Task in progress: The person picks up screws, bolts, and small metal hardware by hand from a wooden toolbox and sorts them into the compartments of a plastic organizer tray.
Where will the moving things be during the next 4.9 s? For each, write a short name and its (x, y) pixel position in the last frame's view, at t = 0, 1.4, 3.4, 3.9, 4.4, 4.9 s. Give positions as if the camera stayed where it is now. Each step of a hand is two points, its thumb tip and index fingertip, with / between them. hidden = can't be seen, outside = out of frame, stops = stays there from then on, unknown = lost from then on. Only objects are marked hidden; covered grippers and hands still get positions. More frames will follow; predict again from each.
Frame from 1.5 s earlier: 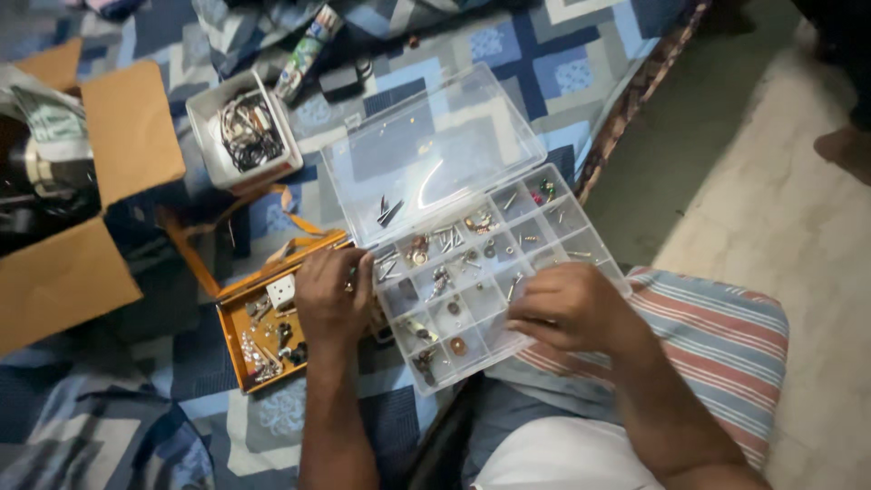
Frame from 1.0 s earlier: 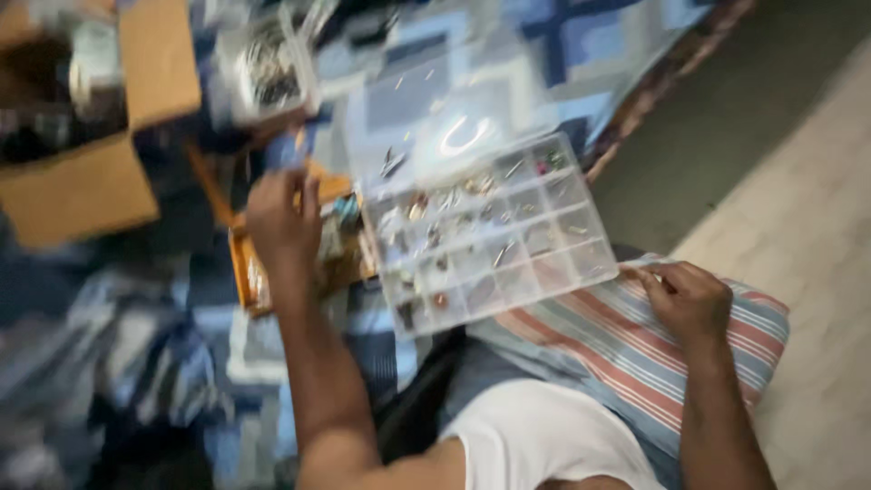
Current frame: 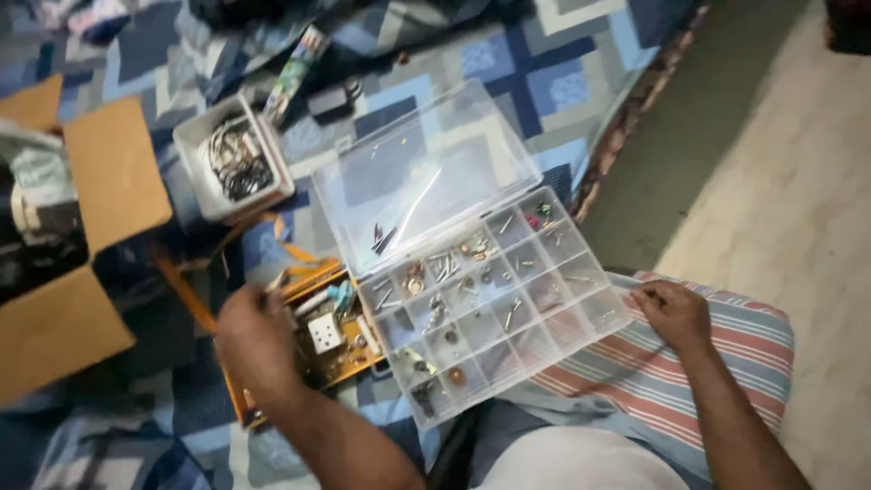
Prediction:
left hand: (278, 297)/(262, 295) (250, 256)/(250, 258) (306, 245)/(294, 232) (299, 264)/(285, 256) (284, 254)/(284, 246) (288, 250)/(285, 242)
right hand: (632, 292)/(638, 287) (612, 307)/(608, 286) (554, 300)/(556, 269) (554, 288)/(555, 260) (550, 282)/(552, 257) (546, 281)/(549, 257)

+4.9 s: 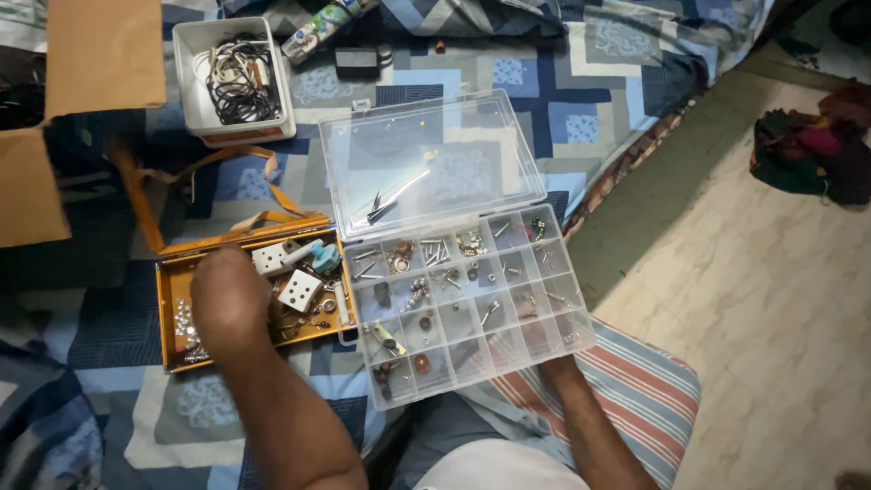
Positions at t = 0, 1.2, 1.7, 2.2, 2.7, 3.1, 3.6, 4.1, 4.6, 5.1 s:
small metal screw: hidden hidden (261, 217) (412, 256) (460, 301) (488, 264) (481, 270) (481, 279) (480, 283) (478, 287)
left hand: (248, 276)/(244, 267) (249, 271)/(248, 267) (265, 241)/(254, 235) (406, 259)/(405, 245) (448, 307)/(448, 294) (475, 267)/(484, 256) (478, 278)/(483, 260) (469, 278)/(478, 268) (465, 285)/(469, 279) (467, 284)/(472, 281)
right hand: (512, 315)/(515, 292) (514, 313)/(514, 293) (645, 284)/(605, 271) (586, 252)/(592, 228) (454, 321)/(461, 286) (490, 274)/(503, 260) (487, 272)/(493, 261) (480, 282)/(493, 271) (480, 283)/(493, 274) (475, 290)/(486, 280)

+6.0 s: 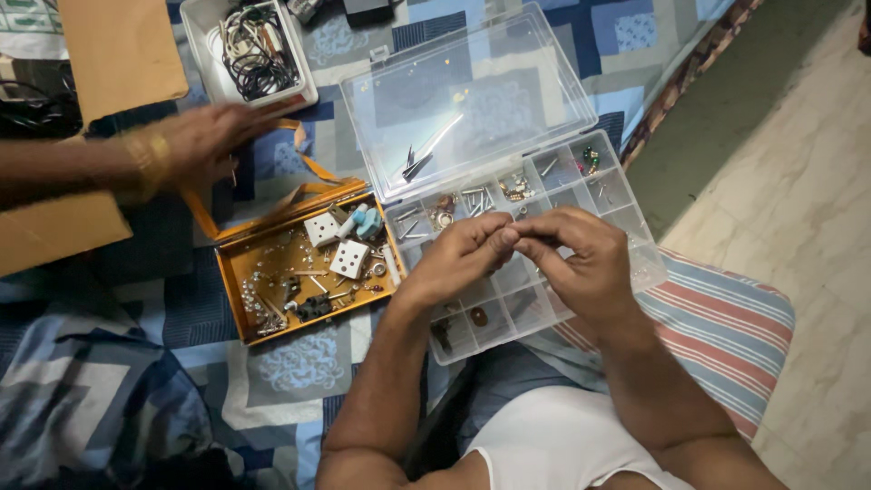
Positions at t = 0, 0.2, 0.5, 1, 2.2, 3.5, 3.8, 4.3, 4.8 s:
small metal screw: (514, 230) (517, 230) (517, 229) (517, 228) (504, 211) hidden hidden hidden hidden
thin dark nail: hidden hidden hidden hidden hidden (525, 251) (515, 270) stops
left hand: (512, 233)/(517, 253) (513, 228)/(509, 251) (513, 231)/(512, 244) (507, 227)/(514, 231) (397, 177)/(417, 181) (502, 254)/(501, 253) (501, 252)/(502, 250) (464, 227)/(481, 187) (460, 208)/(474, 187)
right hand: (517, 240)/(519, 223) (519, 235)/(525, 224) (518, 236)/(528, 226) (519, 237)/(527, 219) (538, 235)/(514, 220) (529, 248)/(526, 233) (534, 251)/(530, 242) (546, 253)/(551, 237) (544, 249)/(543, 237)

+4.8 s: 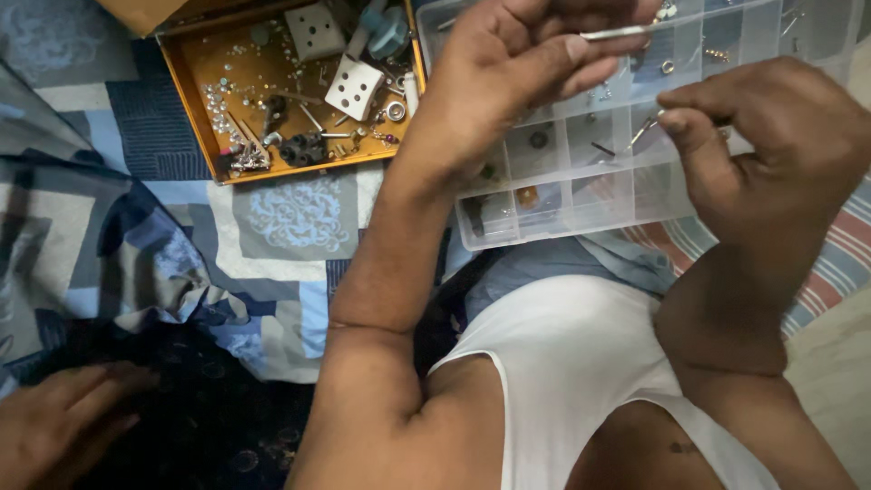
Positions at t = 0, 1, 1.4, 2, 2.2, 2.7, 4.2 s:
long silver bolt: (615, 33) (652, 121) (647, 125) (635, 115) (636, 131) (630, 142) hidden
left hand: (575, 34)/outside (613, 101)/(619, 73) (620, 141)/(618, 132) (619, 109)/(592, 124) (626, 130)/(601, 139) (616, 125)/(599, 125) (610, 133)/(625, 85)
right hand: (679, 135)/(688, 115) (649, 130)/(675, 119) (663, 131)/(687, 105) (636, 141)/(667, 117) (634, 144)/(656, 121) (633, 159)/(653, 140) (626, 152)/(654, 121)

